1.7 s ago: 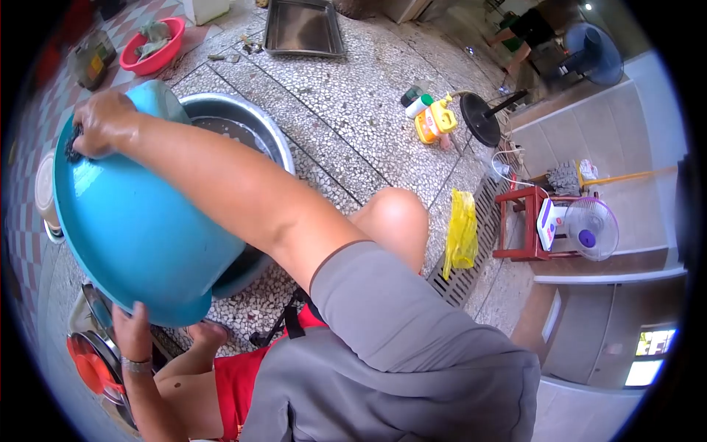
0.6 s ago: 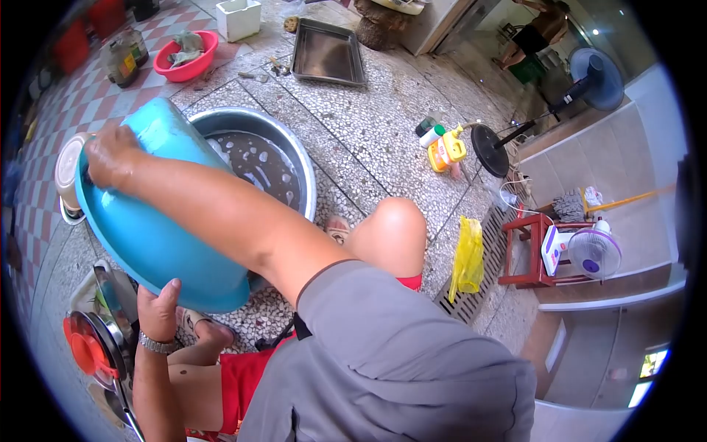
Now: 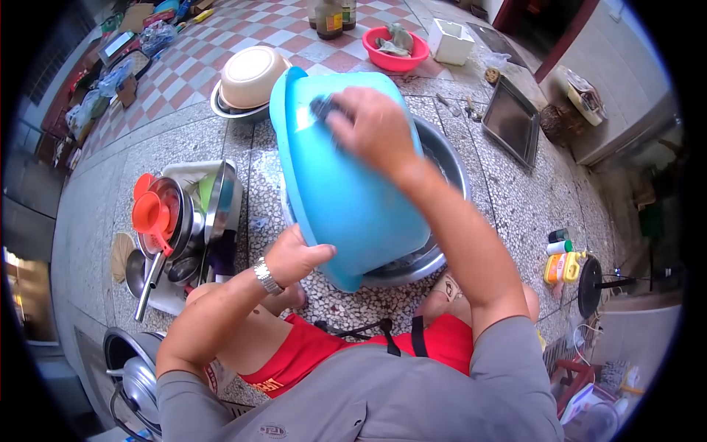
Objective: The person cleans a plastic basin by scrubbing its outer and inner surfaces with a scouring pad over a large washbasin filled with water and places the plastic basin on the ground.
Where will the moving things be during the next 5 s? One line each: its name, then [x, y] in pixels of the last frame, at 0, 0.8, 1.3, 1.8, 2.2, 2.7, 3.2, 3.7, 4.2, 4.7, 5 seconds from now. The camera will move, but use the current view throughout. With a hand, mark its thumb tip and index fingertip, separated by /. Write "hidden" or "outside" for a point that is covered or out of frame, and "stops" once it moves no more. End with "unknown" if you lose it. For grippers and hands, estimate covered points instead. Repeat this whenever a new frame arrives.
turquoise plastic basin: [351, 182] [367, 164] [355, 168] [357, 167] [365, 165] [376, 162] [371, 166] [374, 169] [375, 152] [375, 152] [364, 156]
dark steel wool scouring pad: [325, 109] [341, 241] [417, 115] [381, 98] [399, 129] [391, 83] [344, 128] [370, 94] [331, 200] [313, 144] [334, 57]
left hand: [332, 248]/[339, 232] [328, 164]/[327, 147] [312, 210]/[315, 186] [309, 211]/[316, 193] [319, 215]/[327, 193] [330, 223]/[335, 199] [327, 224]/[332, 198] [339, 221]/[340, 193] [339, 219]/[343, 189] [335, 217]/[335, 196] [329, 224]/[333, 200]
right hand: [339, 119]/[341, 98] [353, 249]/[344, 234] [421, 123]/[426, 105] [387, 100]/[393, 87] [403, 136]/[407, 116] [393, 81]/[399, 73] [351, 116]/[350, 108] [365, 93]/[369, 82] [346, 198]/[342, 183] [322, 144]/[319, 128] [332, 50]/[338, 46]

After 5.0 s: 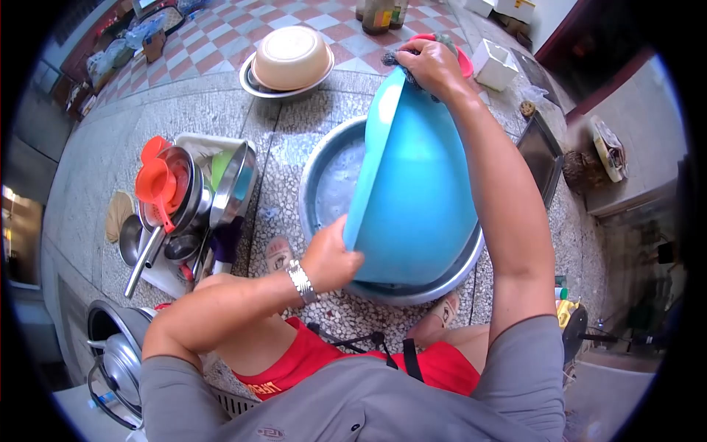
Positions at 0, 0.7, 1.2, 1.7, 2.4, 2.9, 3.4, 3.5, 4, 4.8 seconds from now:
turquoise plastic basin: [412, 185] [415, 188] [414, 203] [413, 192] [424, 211] [417, 199] [429, 200] [431, 206] [429, 197] [418, 193]
dark steel wool scouring pad: [399, 64] [338, 259] [404, 124] [376, 236] [426, 109] [410, 148] [421, 172] [447, 146] [421, 200] [453, 170]
left hand: [361, 249]/[369, 222] [362, 276]/[368, 258] [363, 297]/[371, 261] [383, 176]/[366, 134] [385, 267]/[366, 201] [360, 245]/[357, 188] [374, 243]/[369, 201] [378, 246]/[373, 203] [376, 246]/[372, 202] [360, 238]/[363, 198]
right hand: [400, 57]/[405, 54] [361, 270]/[351, 259] [409, 129]/[411, 115] [389, 221]/[389, 200] [430, 113]/[427, 98] [423, 155]/[420, 142] [426, 167]/[434, 164] [443, 145]/[449, 147] [430, 190]/[437, 189] [452, 181]/[458, 177]

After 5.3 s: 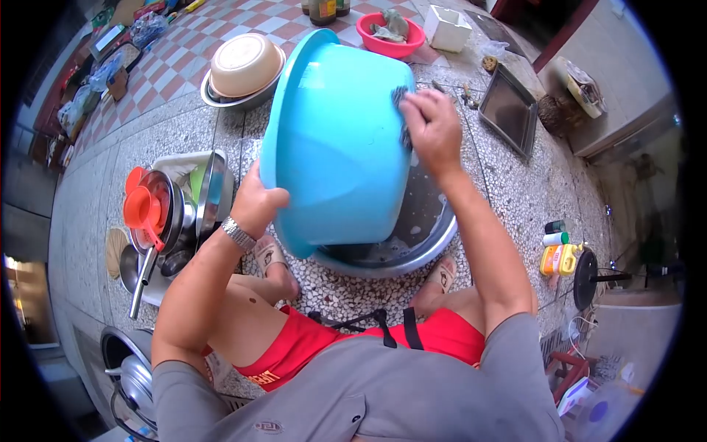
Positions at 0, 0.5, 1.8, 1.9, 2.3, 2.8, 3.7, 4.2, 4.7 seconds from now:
turquoise plastic basin: [338, 146] [328, 146] [363, 150] [346, 152] [337, 155] [338, 153] [358, 150] [341, 144] [352, 143]
dark steel wool scouring pad: [402, 110] [366, 152] [321, 133] [304, 183] [303, 102] [299, 194] [364, 129] [287, 199] [307, 172]
left hand: [286, 196]/[289, 160] [275, 195]/[279, 163] [325, 248]/[326, 223] [308, 224]/[313, 197] [290, 181]/[296, 176] [303, 163]/[306, 152] [309, 214]/[321, 202] [295, 222]/[307, 207] [306, 225]/[316, 209]
right hand: [399, 113]/[406, 103] [367, 157]/[372, 142] [321, 140]/[318, 129] [309, 206]/[304, 195] [312, 105]/[313, 100] [312, 202]/[308, 189] [369, 132]/[371, 125] [303, 199]/[294, 187] [316, 160]/[326, 162]

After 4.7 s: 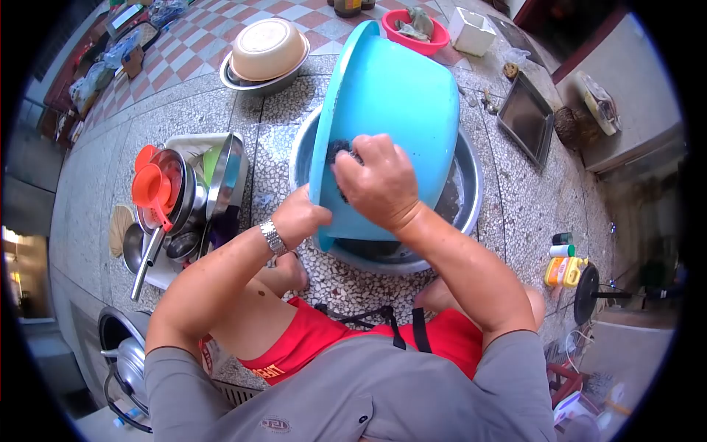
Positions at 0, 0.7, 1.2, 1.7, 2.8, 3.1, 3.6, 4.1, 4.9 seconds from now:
turquoise plastic basin: [384, 135] [391, 136] [385, 130] [375, 133] [384, 151] [384, 154] [376, 163] [402, 165] [417, 157]
dark steel wool scouring pad: [340, 160] [396, 147] [327, 166] [316, 134] [341, 41] [338, 46] [328, 130] [356, 67] [379, 110]
left hand: [331, 215]/[342, 199] [340, 223]/[351, 206] [341, 207]/[355, 189] [330, 210]/[342, 190] [348, 259]/[354, 248] [352, 255]/[356, 233] [351, 149]/[343, 142] [376, 138]/[373, 131] [379, 123]/[379, 132]
right hand: [352, 148]/[361, 152] [397, 152]/[404, 145] [336, 158]/[338, 145] [319, 125]/[321, 119] [333, 34]/[336, 31] [333, 35]/[339, 32] [337, 136]/[342, 130] [360, 68]/[361, 66] [384, 115]/[380, 109]

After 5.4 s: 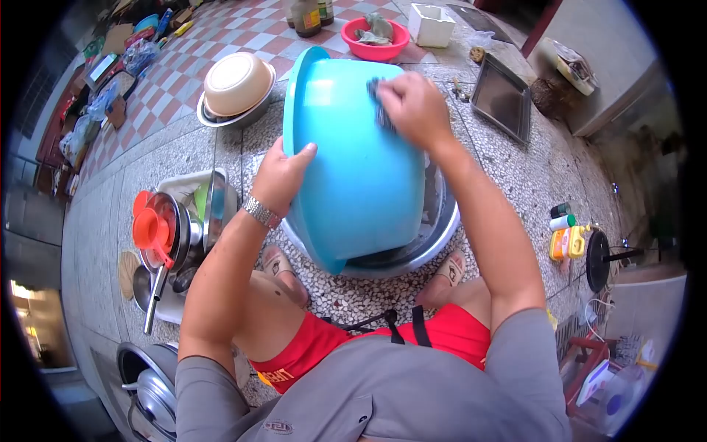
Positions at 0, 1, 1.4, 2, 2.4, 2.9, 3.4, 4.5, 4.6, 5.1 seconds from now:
turquoise plastic basin: [355, 160] [329, 158] [331, 153] [372, 160] [365, 154] [377, 144] [365, 148] [315, 147] [311, 149] [324, 166]
dark steel wool scouring pad: [380, 102] [376, 107] [362, 168] [370, 124] [379, 94] [346, 201] [359, 57] [300, 264] [299, 222] [288, 84]
left hand: [313, 144]/[313, 140] [282, 157]/[283, 151] [288, 162]/[288, 155] [332, 236]/[333, 217] [326, 234]/[334, 217] [344, 216]/[350, 198] [334, 242]/[340, 222] [296, 202]/[300, 169] [292, 202]/[297, 168] [305, 210]/[306, 167]
right hand: [382, 97]/[383, 92] [378, 108]/[380, 102] [367, 167]/[369, 156] [372, 125]/[372, 114] [376, 94]/[377, 89] [353, 196]/[356, 179] [346, 47]/[350, 47] [310, 261]/[303, 252] [304, 230]/[298, 218] [273, 74]/[274, 68]

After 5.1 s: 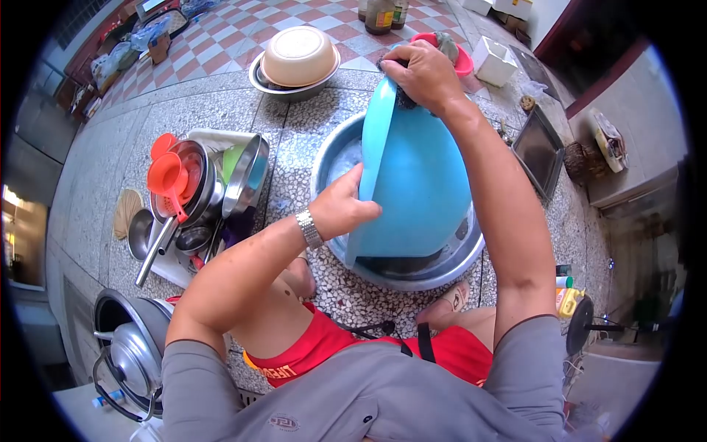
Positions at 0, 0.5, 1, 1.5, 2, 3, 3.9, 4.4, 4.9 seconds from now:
turquoise plastic basin: [411, 175] [413, 169] [411, 166] [405, 159] [407, 160] [377, 145] [411, 148] [389, 163] [414, 158]
dark steel wool scouring pad: [398, 82] [395, 135] [407, 126] [354, 228] [396, 172] [391, 225] [416, 73] [345, 207] [387, 218]
left hand: [382, 211]/[388, 167] [392, 217]/[398, 181] [383, 211]/[390, 173] [353, 153]/[366, 162] [356, 152]/[365, 169] [307, 134]/[324, 153] [358, 165]/[359, 175] [337, 203]/[337, 186] [370, 122]/[364, 112]
right hand: [387, 66]/[387, 60] [400, 151]/[396, 147] [406, 126]/[403, 119] [364, 232]/[360, 222] [407, 181]/[403, 170] [400, 234]/[399, 224] [410, 63]/[409, 65] [357, 229]/[351, 219] [400, 234]/[396, 220]

